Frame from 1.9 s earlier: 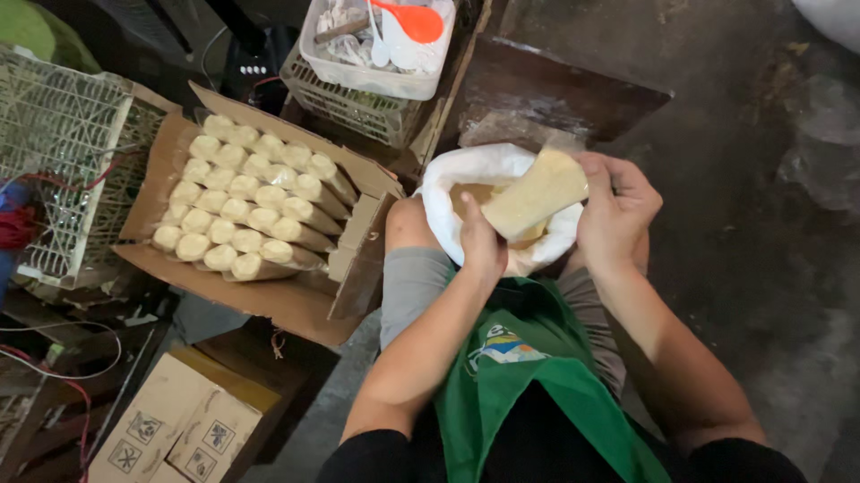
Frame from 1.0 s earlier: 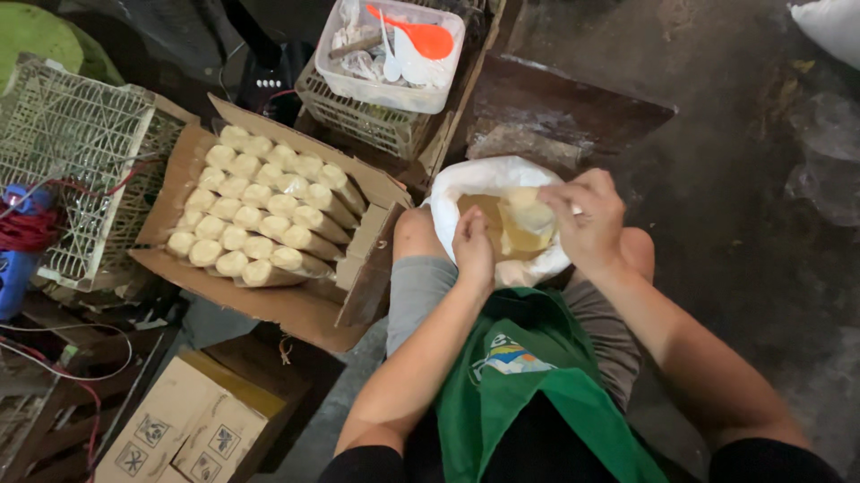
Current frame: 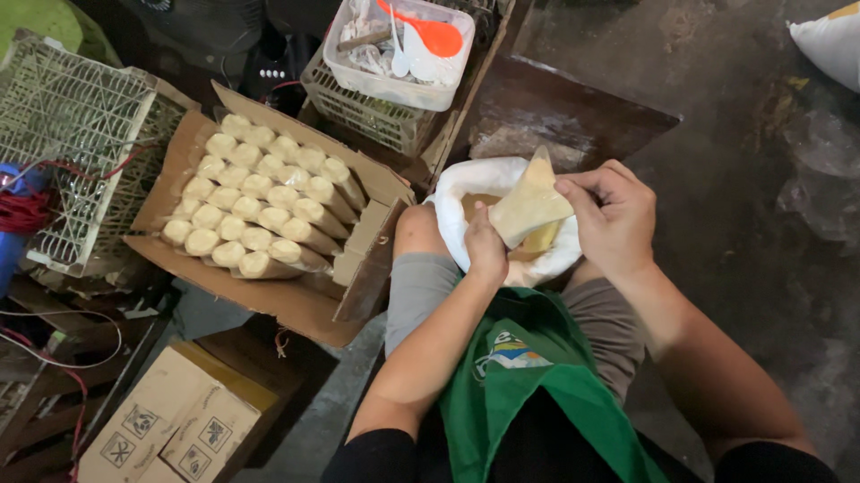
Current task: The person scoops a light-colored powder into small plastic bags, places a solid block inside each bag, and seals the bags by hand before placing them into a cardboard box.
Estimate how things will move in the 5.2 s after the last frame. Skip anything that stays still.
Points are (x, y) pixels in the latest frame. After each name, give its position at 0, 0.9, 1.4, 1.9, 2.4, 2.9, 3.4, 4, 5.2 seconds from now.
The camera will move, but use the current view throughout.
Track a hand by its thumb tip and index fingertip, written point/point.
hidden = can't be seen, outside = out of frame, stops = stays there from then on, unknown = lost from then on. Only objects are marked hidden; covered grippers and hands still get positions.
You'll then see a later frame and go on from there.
filled plastic bag of powder: (529, 205) (517, 213) (427, 217) (277, 276) (282, 286) (313, 288) (287, 278) (278, 280) (278, 280)
left hand: (477, 204)/(501, 204) (492, 220)/(480, 200) (424, 235)/(435, 225) (301, 286)/(304, 262) (295, 288)/(292, 272) (302, 299)/(303, 285) (271, 282)/(272, 262) (457, 226)/(481, 210) (503, 175)/(541, 178)
right hand: (560, 184)/(563, 179) (539, 199)/(542, 197) (443, 204)/(456, 200) (257, 272)/(258, 269) (262, 286)/(262, 284) (282, 298)/(283, 290) (356, 289)/(352, 282) (468, 261)/(468, 221) (532, 226)/(533, 186)

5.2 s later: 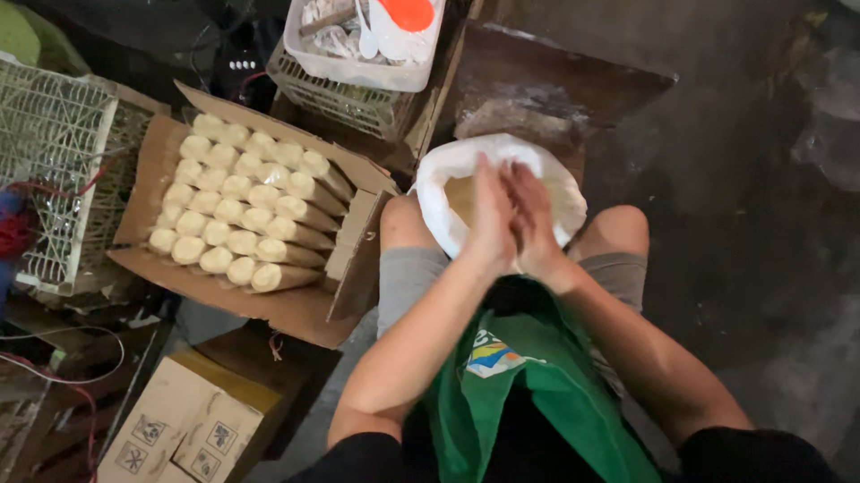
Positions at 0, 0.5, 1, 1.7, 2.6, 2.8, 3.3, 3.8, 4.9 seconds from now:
yellowish plastic scoop cup: (518, 209) (518, 209) (519, 215) (526, 202) (530, 195) (540, 194) (523, 207) (539, 208) (510, 215)
white sack of powder: (500, 201) (496, 205) (499, 210) (501, 211) (502, 205) (505, 202) (510, 211) (532, 206) (512, 216)
left hand: (480, 161)/(523, 160) (448, 192)/(420, 179) (442, 183)/(437, 186) (438, 205)/(444, 201) (443, 200)/(450, 194) (465, 204)/(473, 203) (467, 210)/(472, 201) (495, 195)/(511, 191) (460, 213)/(469, 209)
right hand: (512, 214)/(512, 171) (529, 195)/(538, 203) (550, 200)/(554, 203) (515, 226)/(532, 219) (514, 237)/(522, 228) (517, 233)/(523, 223) (493, 235)/(496, 231) (522, 226)/(529, 226) (498, 234)/(505, 236)

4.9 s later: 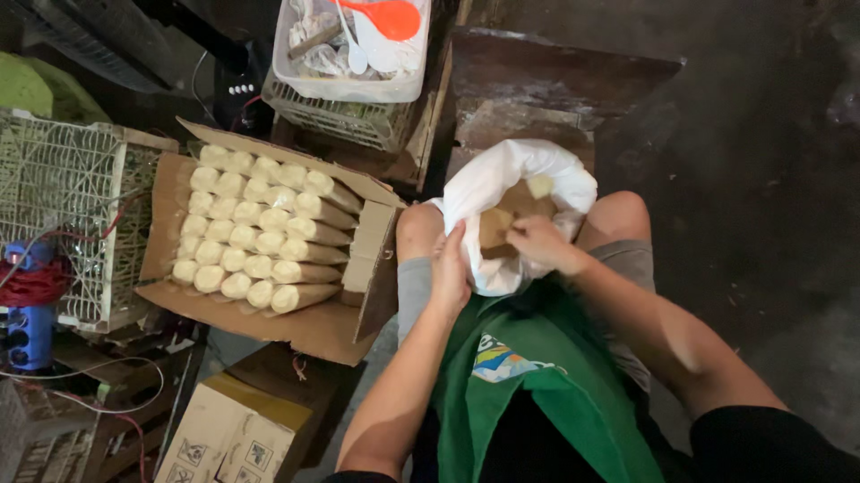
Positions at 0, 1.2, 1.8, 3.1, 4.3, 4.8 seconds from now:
yellowish plastic scoop cup: (519, 211) (509, 216) (506, 220) (507, 213) (506, 208) (495, 208)
white sack of powder: (517, 215) (498, 222) (511, 216) (499, 215) (501, 214) (495, 209)
left hand: (459, 222)/(470, 215) (442, 220)/(438, 204) (471, 216)/(478, 210) (444, 210)/(435, 202) (428, 211)/(421, 200) (465, 216)/(430, 190)
right hand: (508, 233)/(516, 233) (540, 216)/(543, 221) (511, 247)/(513, 244) (538, 215)/(536, 222) (535, 208)/(533, 214) (539, 190)/(554, 177)

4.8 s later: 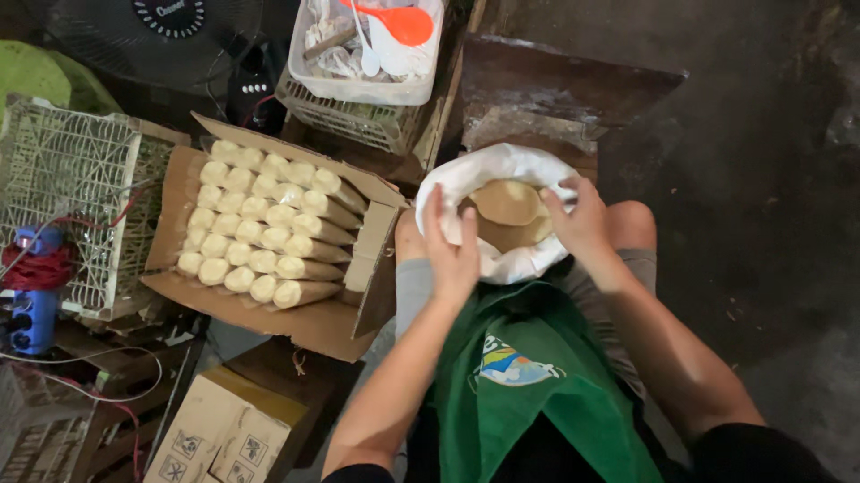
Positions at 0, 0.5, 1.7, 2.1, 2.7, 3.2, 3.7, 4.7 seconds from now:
clear plastic bag: hidden hidden hidden hidden (520, 295) (525, 280) (554, 245) (552, 240)
left hand: (471, 216)/(437, 189) (523, 241)/(514, 187) (487, 290)/(487, 273) (487, 291)/(487, 273) (511, 313)/(513, 296) (499, 294)/(501, 286) (474, 282)/(483, 278) (497, 271)/(503, 264)
right hand: (544, 196)/(559, 184) (536, 215)/(527, 189) (515, 309)/(516, 309) (512, 304)/(511, 305) (533, 278)/(529, 287) (538, 260)/(537, 248) (603, 219)/(588, 222) (601, 225)/(585, 231)

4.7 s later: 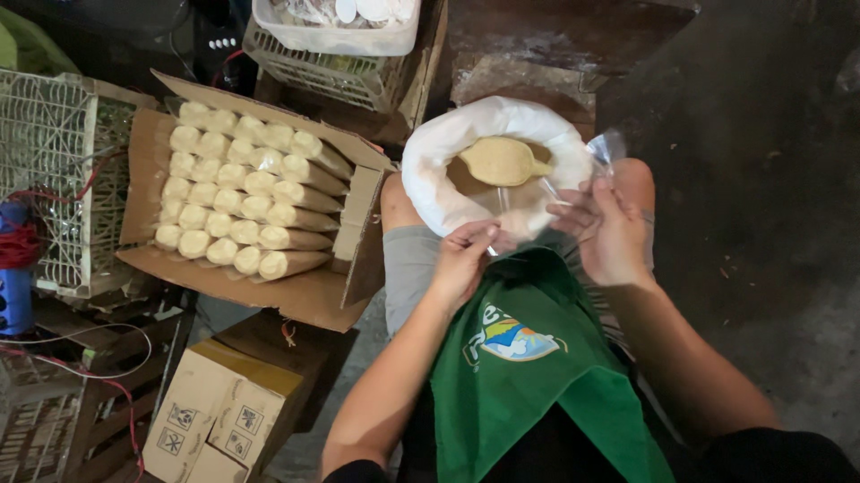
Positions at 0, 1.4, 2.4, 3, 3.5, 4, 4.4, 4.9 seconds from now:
yellowish plastic scoop cup: (501, 162) (501, 162) (501, 162) (501, 162) (501, 162) (499, 155) (528, 143) (578, 165)
clear plastic bag: (551, 197) (503, 221) (511, 222) (536, 243) (514, 204) (495, 195) (489, 182) (508, 176)
left hand: (492, 233)/(498, 225) (504, 248)/(490, 239) (488, 246)/(502, 235) (508, 287)/(518, 252) (494, 259)/(502, 219) (477, 223)/(484, 194) (469, 207)/(476, 181) (490, 187)/(502, 170)
right hand: (604, 180)/(586, 187) (528, 225)/(527, 224) (529, 243)/(536, 229) (562, 274)/(585, 264) (557, 263)/(566, 238) (529, 162)/(531, 170) (561, 160)/(556, 161) (640, 160)/(638, 172)

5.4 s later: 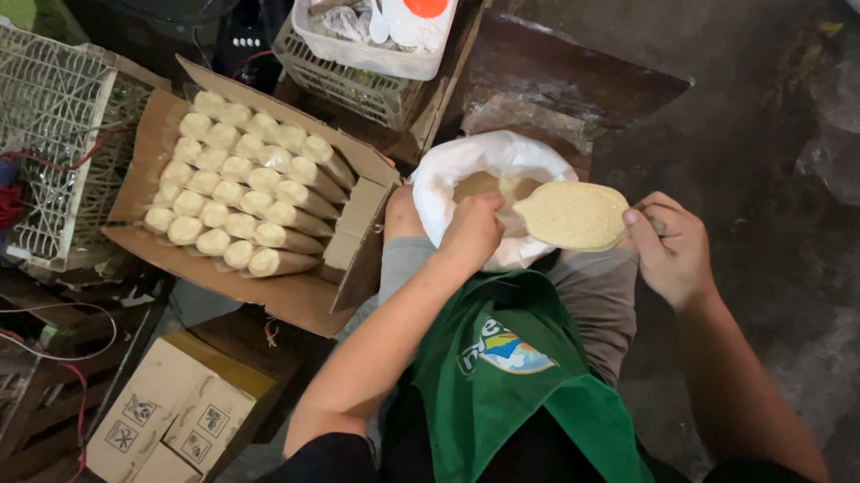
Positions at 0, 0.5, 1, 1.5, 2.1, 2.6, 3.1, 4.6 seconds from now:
yellowish plastic scoop cup: (575, 217) (565, 219) (564, 216) (559, 212) (553, 211) (551, 209) (547, 200) (527, 185)
left hand: (492, 220)/(499, 213) (498, 220)/(508, 204) (500, 217)/(510, 195) (499, 221)/(508, 203) (502, 221)/(507, 201) (501, 220)/(507, 199) (499, 212)/(507, 191) (498, 206)/(496, 180)
right hand: (630, 214)/(621, 227) (610, 215)/(616, 231) (609, 210)/(617, 225) (599, 204)/(610, 221) (583, 203)/(597, 217) (578, 202)/(595, 212) (569, 191)/(583, 201) (534, 172)/(564, 175)

